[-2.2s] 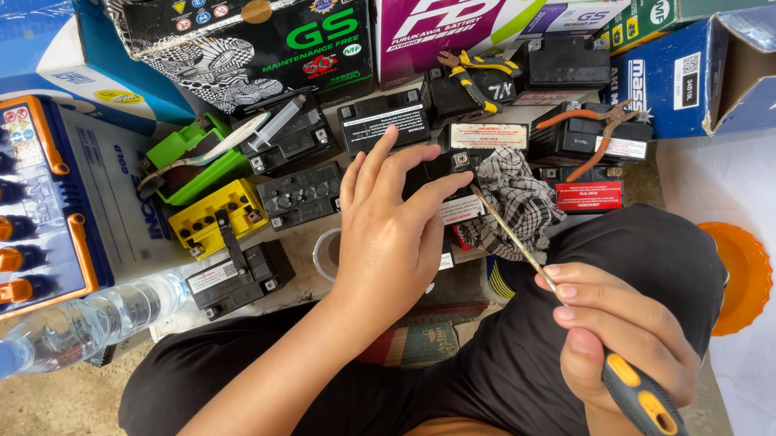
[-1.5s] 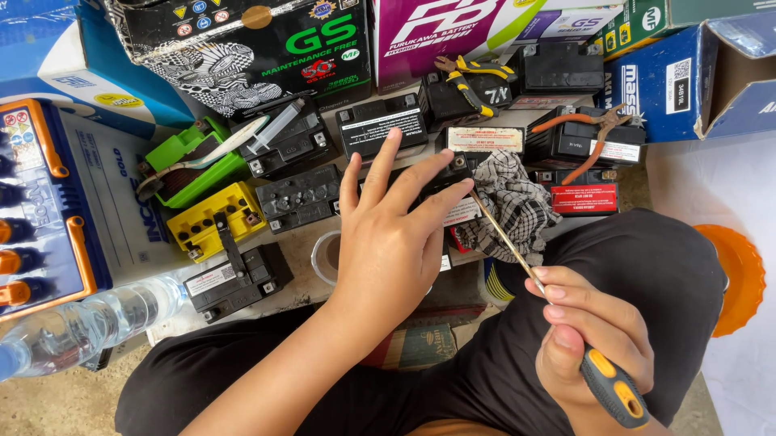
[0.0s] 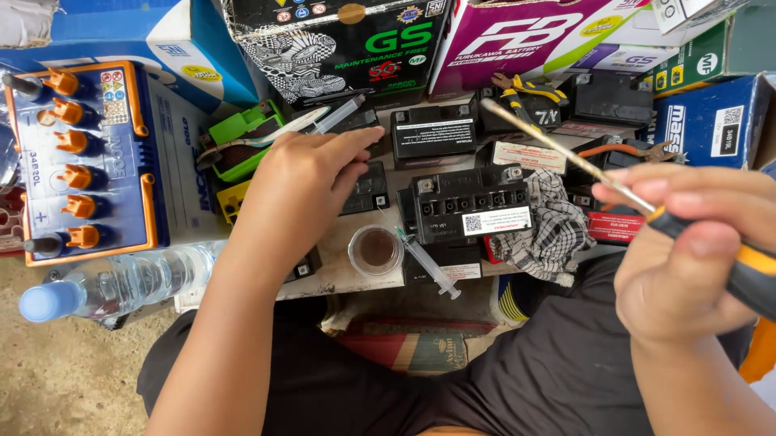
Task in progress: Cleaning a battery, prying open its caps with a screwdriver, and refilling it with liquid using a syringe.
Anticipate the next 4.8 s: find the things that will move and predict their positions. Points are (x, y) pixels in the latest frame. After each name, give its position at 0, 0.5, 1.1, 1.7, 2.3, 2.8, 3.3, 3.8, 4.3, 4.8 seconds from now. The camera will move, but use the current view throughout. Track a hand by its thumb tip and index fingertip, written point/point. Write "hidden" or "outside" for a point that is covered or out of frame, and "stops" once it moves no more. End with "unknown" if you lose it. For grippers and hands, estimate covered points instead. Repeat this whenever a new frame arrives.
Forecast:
screwdriver with black and orange handle: (635, 201) (618, 165) (565, 129) (488, 122) (464, 140) (410, 104) stops
clear plastic syringe with green-hub needle: (429, 265) (429, 265) (429, 265) (429, 265) (429, 265) (429, 265) (421, 256) (465, 278) (457, 164) (459, 155)
left hand: (360, 173)/(374, 131) (355, 185)/(373, 151) (355, 192)/(371, 159) (348, 176)/(360, 150) (369, 191)/(377, 169) (369, 186)/(376, 159) (370, 191)/(381, 164) (374, 158)/(386, 129) (448, 204)/(459, 153) (453, 192)/(461, 145)
right hand: (725, 237)/(687, 200) (649, 168)/(647, 156) (588, 133)/(594, 111) (513, 124)/(528, 112) (483, 155)/(487, 142) (571, 196)/(584, 181) (440, 292)/(424, 261) (486, 307)/(494, 283) (463, 184)/(466, 121) (485, 149)/(469, 113)

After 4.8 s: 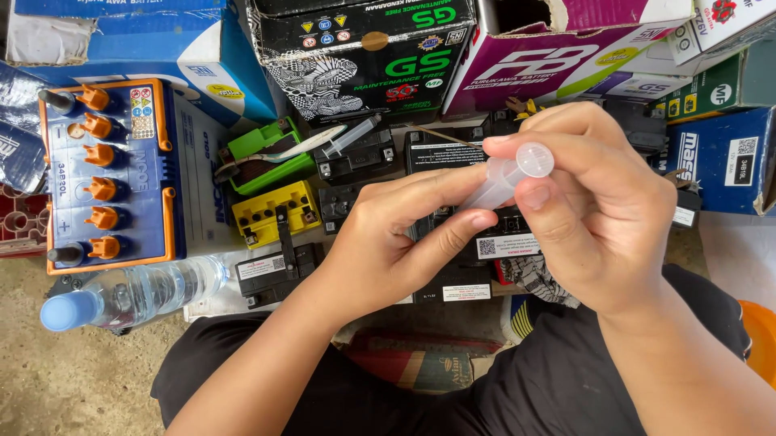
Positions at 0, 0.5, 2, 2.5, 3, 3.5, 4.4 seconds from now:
clear plastic syringe with green-hub needle: (492, 191) (487, 189) (467, 176) stops
left hand: (483, 225)/(492, 180) (480, 223)/(488, 178) (467, 209)/(480, 189) (466, 209)/(476, 191) (468, 212)/(479, 193) stops
right hand: (518, 186)/(502, 150) (511, 183)/(495, 148) (474, 158)/(464, 137) (472, 155)/(464, 136) (475, 154)/(467, 134) (474, 148)/(466, 131) (474, 143)/(465, 123)

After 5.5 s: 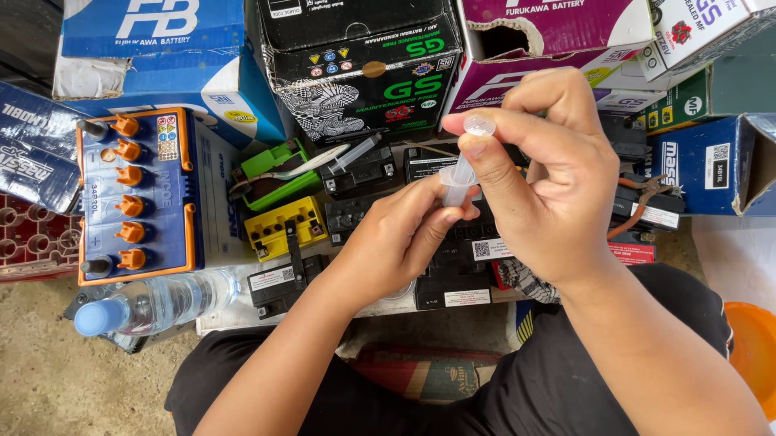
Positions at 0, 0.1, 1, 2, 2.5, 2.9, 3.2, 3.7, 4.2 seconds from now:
right hand: (462, 141)/(456, 124) (463, 137)/(454, 122) (465, 129)/(456, 113) (467, 124)/(460, 106) (471, 123)/(465, 102) (475, 122)/(467, 102) (475, 123)/(470, 101) (479, 117)/(472, 92) (494, 128)/(483, 97)

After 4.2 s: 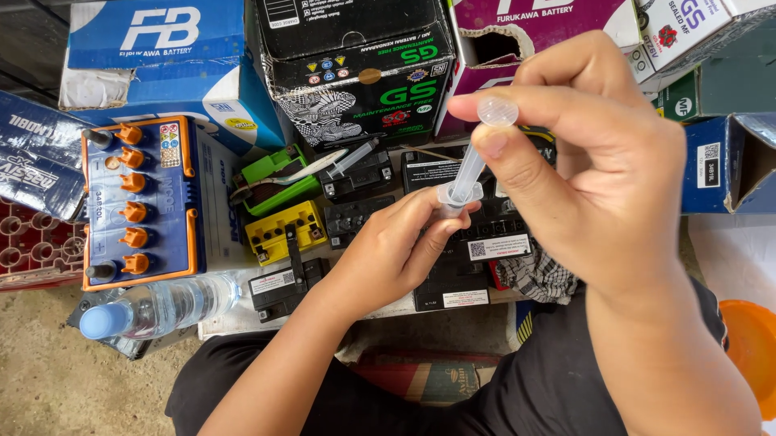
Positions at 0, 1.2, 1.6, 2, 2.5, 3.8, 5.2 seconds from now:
clear plastic syringe with green-hub needle: (462, 189) (687, 372) (676, 349) (635, 306) (680, 317) (771, 372) outside
left hand: (455, 229)/(468, 207) outside/(712, 393) outside/(688, 345) (641, 372)/(625, 285) (732, 362)/(681, 302) outside outside
right hand: (480, 135)/(469, 106) (635, 363)/(657, 356) (628, 353)/(665, 340) (592, 374)/(637, 296) (619, 367)/(655, 301) (695, 366)/(722, 351) (700, 356)/(720, 348)

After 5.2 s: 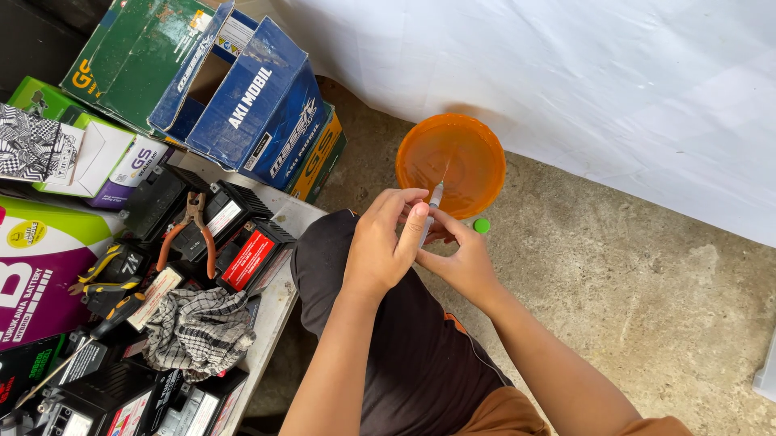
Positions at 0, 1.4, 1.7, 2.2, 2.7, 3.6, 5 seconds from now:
right hand: (403, 254)/(423, 212) (400, 260)/(410, 225) (403, 258)/(411, 228) (405, 257)/(411, 231) (406, 255)/(411, 230) (409, 251)/(420, 250) (416, 250)/(424, 257)

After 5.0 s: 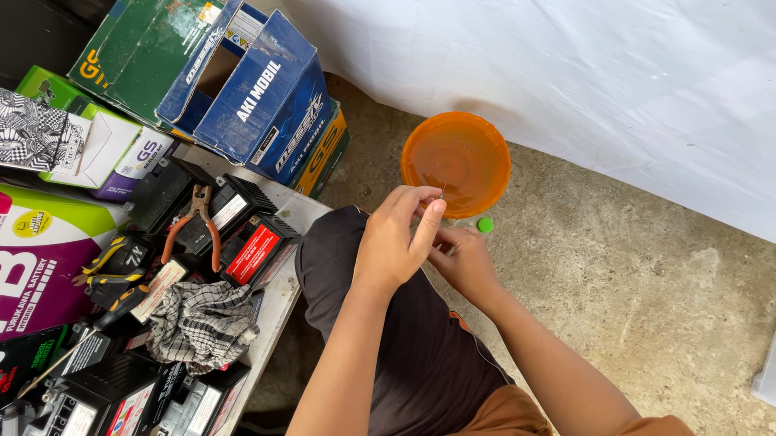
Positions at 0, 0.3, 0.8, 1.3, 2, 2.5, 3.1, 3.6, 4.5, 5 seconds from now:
clear plastic syringe with green-hub needle: (435, 213) (438, 203) (395, 261) (328, 376) outside outside outside outside outside outside
left hand: (441, 207)/(439, 195) (438, 203)/(436, 190) (388, 244)/(365, 212) (311, 379)/(284, 333) outside outside outside outside outside outside
right hand: (422, 244)/(430, 252) (418, 244)/(427, 251) (391, 297)/(388, 294) (344, 415)/(330, 412) outside outside outside outside outside outside

